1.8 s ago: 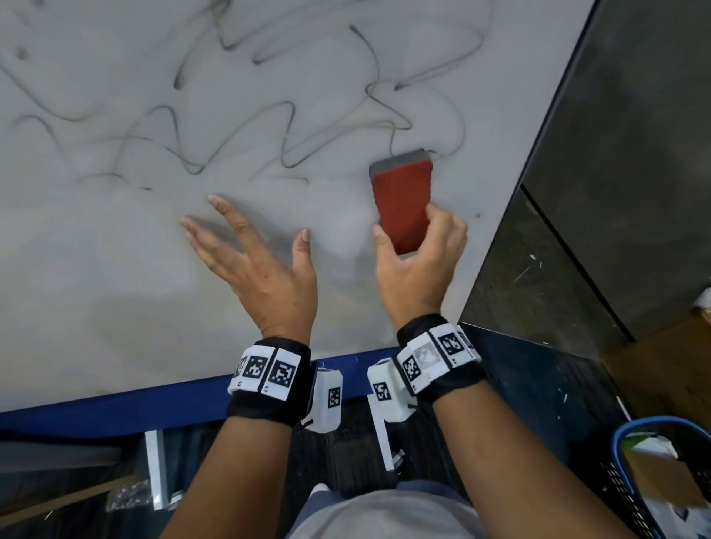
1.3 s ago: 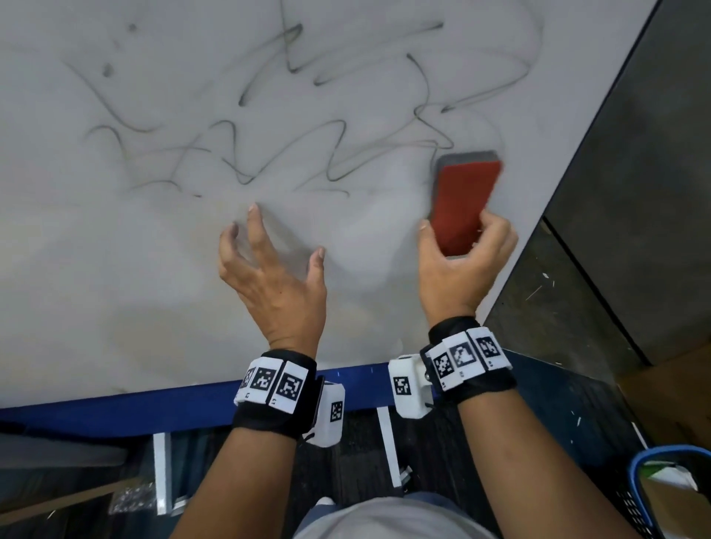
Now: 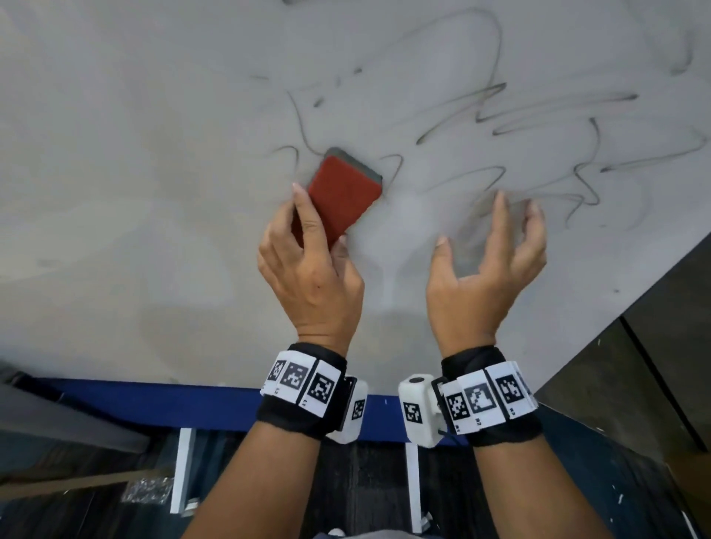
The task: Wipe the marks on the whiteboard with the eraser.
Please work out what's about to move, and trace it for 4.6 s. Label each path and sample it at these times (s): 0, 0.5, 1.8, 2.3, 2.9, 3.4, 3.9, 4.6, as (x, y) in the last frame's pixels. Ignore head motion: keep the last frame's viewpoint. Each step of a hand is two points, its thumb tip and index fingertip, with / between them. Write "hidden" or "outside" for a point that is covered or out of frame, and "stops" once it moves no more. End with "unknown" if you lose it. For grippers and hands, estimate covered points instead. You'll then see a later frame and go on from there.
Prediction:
red whiteboard eraser: (334, 201) (309, 188) (363, 154) (310, 120) (240, 48) (291, 66) (292, 38) (311, 26)
left hand: (337, 244)/(293, 194) (316, 226)/(271, 171) (342, 200)/(326, 126) (303, 166)/(253, 91) (254, 111)/(176, 24) (273, 123)/(235, 19) (272, 104)/outside (292, 89)/outside
right hand: (445, 239)/(498, 199) (418, 248)/(489, 200) (393, 204)/(471, 120) (396, 162)/(473, 42) (378, 153)/(467, 20) (357, 127)/outside (347, 128)/outside (350, 123)/outside

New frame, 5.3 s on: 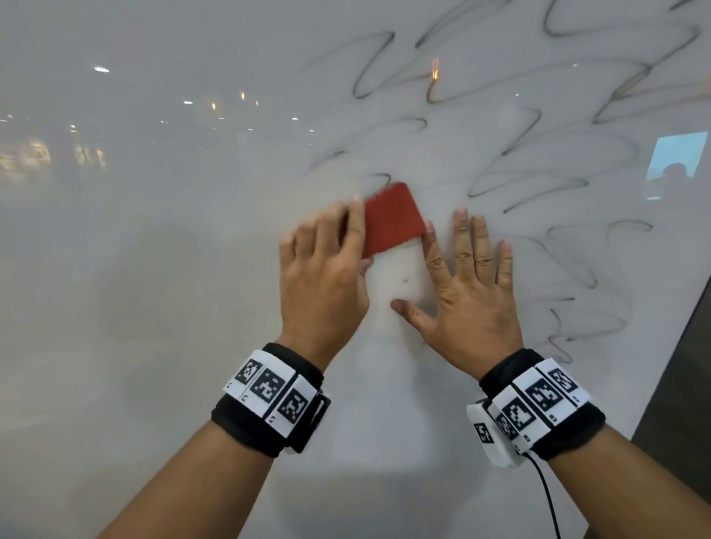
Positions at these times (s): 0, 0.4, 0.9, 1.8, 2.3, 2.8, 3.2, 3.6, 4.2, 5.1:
red whiteboard eraser: (375, 224) (363, 198) (357, 175) (372, 150) (375, 130) (328, 45) (331, 28) (340, 12) (376, 35) (409, 29)
left hand: (361, 259)/(344, 199) (352, 242)/(329, 183) (347, 217)/(317, 157) (357, 196)/(337, 128) (353, 177)/(338, 108) (332, 110)/(287, 39) (331, 97)/(290, 19) (336, 88)/(304, 3) (350, 91)/(336, 7) (375, 67)/outside
right hand: (395, 299)/(433, 224) (399, 284)/(452, 189) (401, 282)/(449, 189) (408, 241)/(455, 143) (407, 208)/(465, 92) (412, 206)/(466, 92) (412, 172)/(481, 38) (411, 171)/(481, 39) (408, 150)/(478, 5) (408, 99)/(432, 9)

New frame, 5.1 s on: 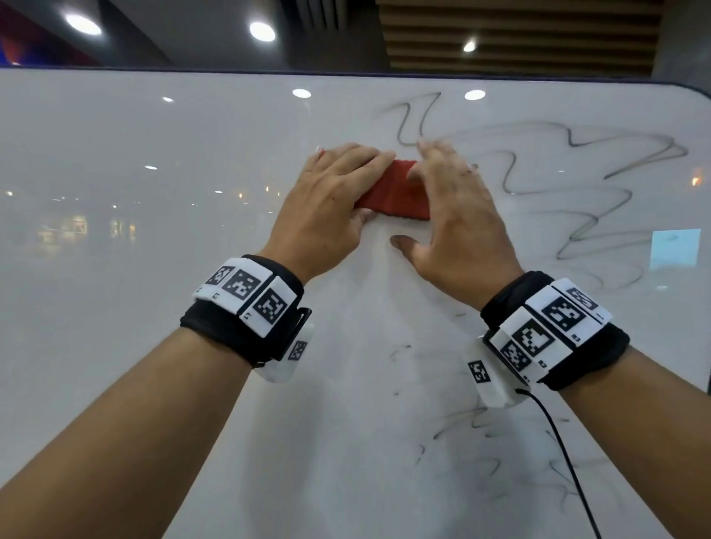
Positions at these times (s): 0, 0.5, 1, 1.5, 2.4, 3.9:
red whiteboard eraser: (394, 189) (407, 143) (421, 141) (410, 174) (459, 170) (427, 282)
left hand: (368, 212)/(384, 149) (368, 210)/(304, 137) (367, 212)/(318, 138) (372, 221)/(340, 154) (372, 230)/(344, 171) (362, 289)/(336, 235)
right hand: (395, 237)/(412, 177) (412, 190)/(422, 141) (414, 188)/(430, 144) (424, 215)/(429, 172) (459, 218)/(469, 176) (432, 328)/(444, 292)

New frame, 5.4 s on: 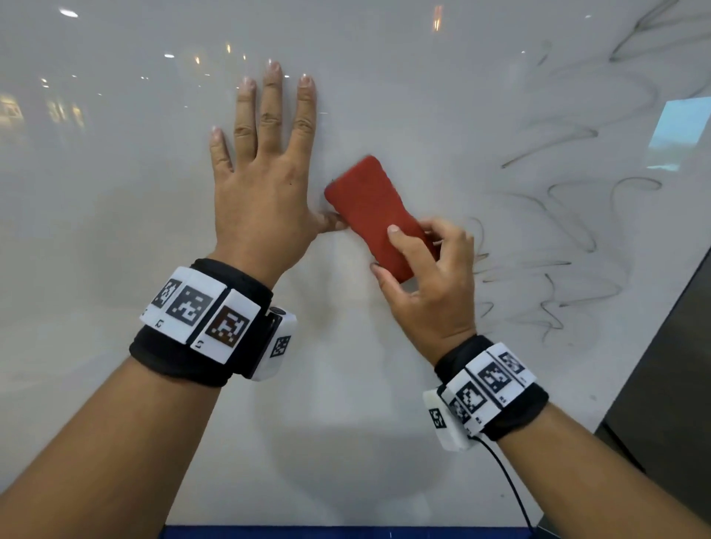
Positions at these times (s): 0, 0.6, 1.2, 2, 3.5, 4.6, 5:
red whiteboard eraser: (380, 218) (394, 209) (419, 259) (415, 293) (400, 325) (454, 333) (470, 331)
left hand: (348, 219)/(299, 81) (414, 256)/(363, 172) (378, 285)/(408, 238) (374, 315)/(409, 278) (359, 338)/(361, 269) (393, 343)/(365, 266) (408, 339)/(371, 266)
right hand: (382, 262)/(395, 231) (447, 270)/(428, 253) (429, 301)/(508, 217) (431, 302)/(508, 221) (418, 347)/(427, 311) (440, 360)/(479, 333) (458, 358)/(493, 333)

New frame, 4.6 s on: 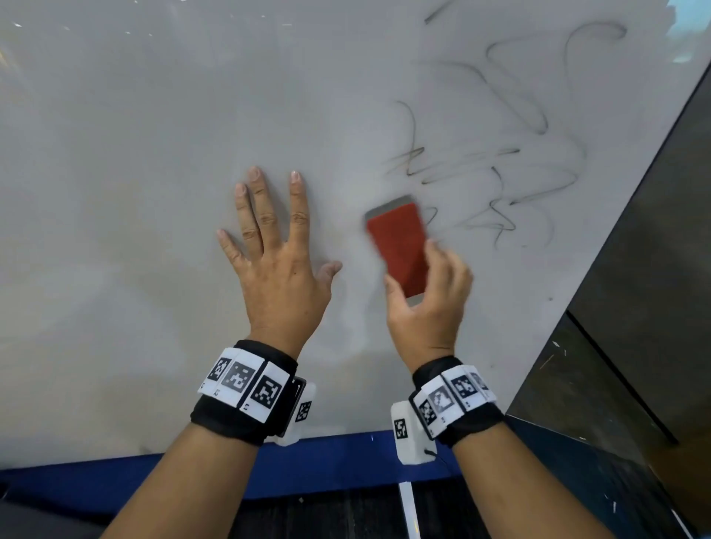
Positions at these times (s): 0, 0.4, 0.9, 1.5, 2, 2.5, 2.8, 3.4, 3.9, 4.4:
red whiteboard eraser: (402, 247) (418, 243) (440, 240) (422, 257) (454, 248) (448, 256) (473, 255) (490, 253) (537, 271) (527, 288)
left hand: (337, 264)/(286, 178) (351, 258)/(292, 177) (369, 261)/(303, 188) (382, 261)/(322, 187) (395, 258)/(323, 192) (397, 258)/(327, 198) (401, 256)/(330, 201) (408, 251)/(333, 203) (415, 250)/(340, 209) (418, 254)/(346, 213)
right hand: (389, 277)/(427, 244) (407, 272)/(442, 242) (416, 269)/(459, 244) (416, 285)/(450, 254) (427, 277)/(483, 233) (428, 283)/(478, 240) (442, 279)/(496, 238) (477, 281)/(518, 241) (503, 291)/(559, 264) (495, 303)/(547, 280)

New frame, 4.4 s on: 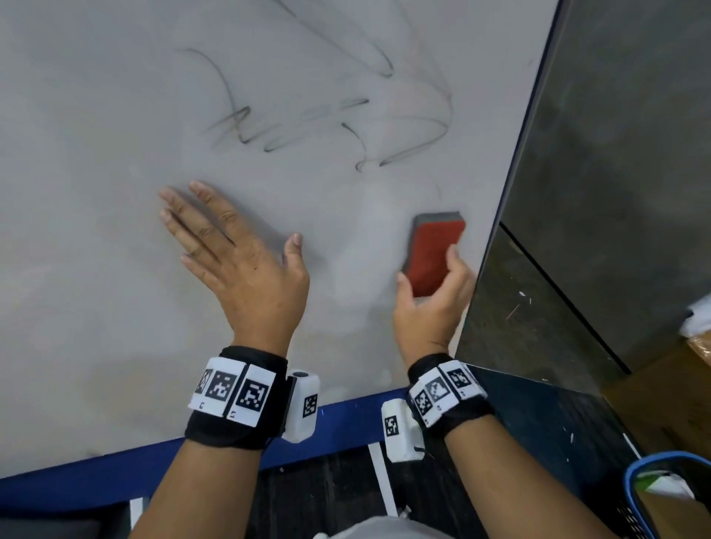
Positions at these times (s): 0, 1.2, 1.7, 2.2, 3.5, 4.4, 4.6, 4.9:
red whiteboard eraser: (431, 255) (439, 209) (417, 201) (406, 200) (329, 185) (248, 186) (183, 147) (239, 164)
left hand: (296, 232)/(194, 195) (286, 211)/(151, 147) (293, 216)/(165, 155) (287, 225)/(159, 159) (268, 243)/(153, 163) (253, 227)/(204, 160) (203, 191)/(138, 133) (234, 205)/(212, 147)
right hand: (402, 274)/(450, 244) (401, 221)/(439, 201) (389, 208)/(449, 168) (379, 204)/(431, 164) (300, 199)/(333, 148) (324, 215)/(301, 163) (322, 201)/(395, 118) (308, 210)/(392, 123)

